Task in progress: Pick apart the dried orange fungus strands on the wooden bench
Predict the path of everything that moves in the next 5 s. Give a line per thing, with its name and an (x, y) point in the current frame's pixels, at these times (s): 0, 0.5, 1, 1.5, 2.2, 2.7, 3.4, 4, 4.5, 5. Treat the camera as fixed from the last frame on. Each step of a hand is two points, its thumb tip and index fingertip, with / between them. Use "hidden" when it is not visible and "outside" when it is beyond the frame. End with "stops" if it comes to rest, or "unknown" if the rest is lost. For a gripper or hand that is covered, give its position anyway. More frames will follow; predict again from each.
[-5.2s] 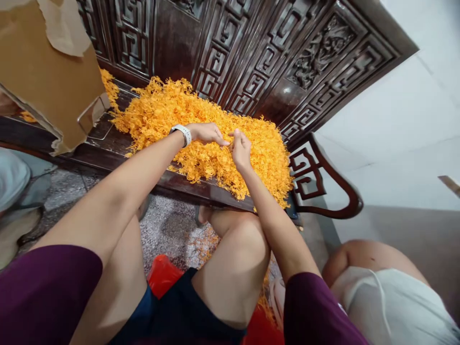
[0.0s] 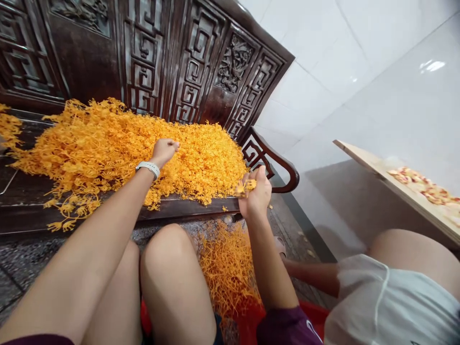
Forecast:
branched orange fungus sprig: (175, 146) (224, 156) (224, 161) (226, 168) (222, 170) (200, 145) (216, 162) (176, 147) (228, 170) (206, 165)
small clump of orange fungus strands: (248, 186) (241, 160) (239, 163) hidden hidden hidden hidden hidden hidden hidden
left hand: (179, 144)/(177, 150) (244, 155)/(228, 154) (237, 160)/(228, 166) (243, 170)/(230, 170) (237, 165)/(227, 164) (211, 135)/(208, 136) (227, 168)/(224, 167) (189, 143)/(185, 142) (237, 171)/(234, 172) (221, 149)/(223, 159)
right hand: (263, 164)/(255, 185) (254, 153)/(243, 161) (262, 156)/(243, 158) (248, 148)/(237, 163) (249, 149)/(237, 168) (246, 153)/(233, 165) (223, 161)/(225, 174) (249, 163)/(232, 162) (226, 173)/(224, 184) (272, 208)/(259, 196)

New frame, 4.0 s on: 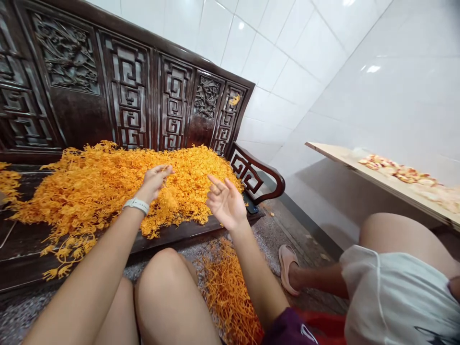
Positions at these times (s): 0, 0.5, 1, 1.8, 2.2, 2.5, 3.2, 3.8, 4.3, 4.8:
branched orange fungus sprig: (164, 174) (211, 187) (192, 186) (193, 186) (178, 173) (183, 178) (195, 190) (228, 195) (244, 193) (216, 189)
small orange fungus tip: hidden hidden hidden (219, 204) (235, 273) (228, 285) hidden hidden hidden hidden
left hand: (175, 169)/(172, 168) (219, 187)/(217, 188) (203, 170)/(207, 178) (205, 182)/(190, 191) (182, 168)/(174, 180) unknown
right hand: (226, 179)/(212, 180) (209, 190)/(210, 200) (255, 215)/(243, 205) (213, 202)/(215, 212) (229, 263)/(230, 271) (230, 267)/(230, 275) (227, 191)/(221, 192) (236, 193)/(234, 194) (250, 192)/(243, 199) (222, 185)/(221, 194)

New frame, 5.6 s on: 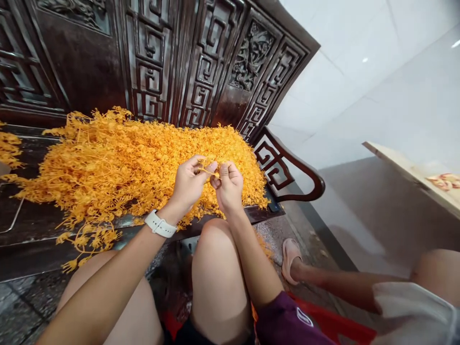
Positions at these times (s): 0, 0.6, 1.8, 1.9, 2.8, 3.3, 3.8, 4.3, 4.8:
branched orange fungus sprig: (208, 169) (186, 160) (201, 174) (202, 174) (190, 161) (165, 158) (199, 157) (215, 177) (202, 167)
small orange fungus tip: (218, 175) (242, 219) hidden hidden hidden hidden hidden hidden hidden
left hand: (222, 164)/(211, 166) (195, 143)/(184, 147) (205, 190)/(213, 167) (205, 190)/(213, 165) (200, 165)/(194, 164) (175, 144)/(172, 151) (196, 139)/(198, 146) (222, 177)/(219, 169) (214, 166)/(205, 172)
right hand: (223, 161)/(222, 172) (242, 208)/(235, 212) (212, 171)/(214, 168) (215, 169)/(212, 168) (219, 184)/(216, 194) (226, 168)/(215, 175) (200, 188)/(202, 181) (235, 174)/(238, 174) (241, 171)/(240, 171)

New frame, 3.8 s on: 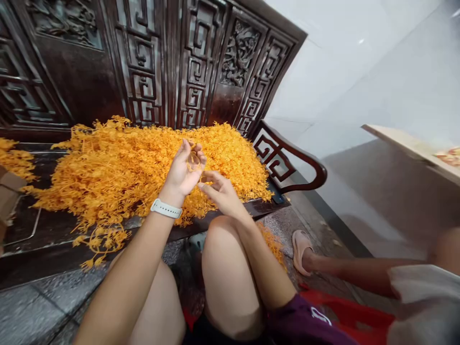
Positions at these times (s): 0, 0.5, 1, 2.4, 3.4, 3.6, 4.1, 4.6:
branched orange fungus sprig: (194, 155) (211, 172) (198, 164) (199, 160) (214, 168) (210, 169) (192, 159) (176, 158)
left hand: (189, 138)/(192, 145) (217, 171)/(215, 165) (210, 162)/(202, 169) (208, 158)/(204, 149) (217, 160)/(227, 160) (216, 162)/(221, 155) (208, 166)/(203, 144) (184, 147)/(183, 144)
right hand: (198, 184)/(200, 178) (229, 168)/(233, 167) (236, 165)/(235, 164) (207, 186)/(209, 192) (210, 170)/(216, 165) (209, 173)/(211, 175) (201, 189)/(203, 197) (216, 180)/(206, 182)

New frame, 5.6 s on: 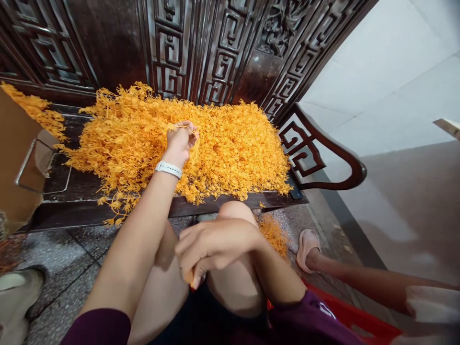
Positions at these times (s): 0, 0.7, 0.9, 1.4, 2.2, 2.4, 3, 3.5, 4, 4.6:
branched orange fungus sprig: (198, 138) (211, 152) (206, 156) (225, 164) (225, 148) (218, 152) (246, 156) (210, 136) (231, 147) (221, 140)
small orange fungus tip: hidden hidden hidden hidden hidden hidden (255, 168) (229, 235) hidden hidden
right hand: (192, 276)/(197, 282) (236, 152)/(227, 161) (219, 162)/(218, 169) (227, 158)/(226, 163) (238, 222)/(238, 225) (304, 194)/(284, 191) (265, 160)/(257, 165) (235, 227)/(221, 236) (238, 158)/(232, 168) (257, 161)/(243, 168)

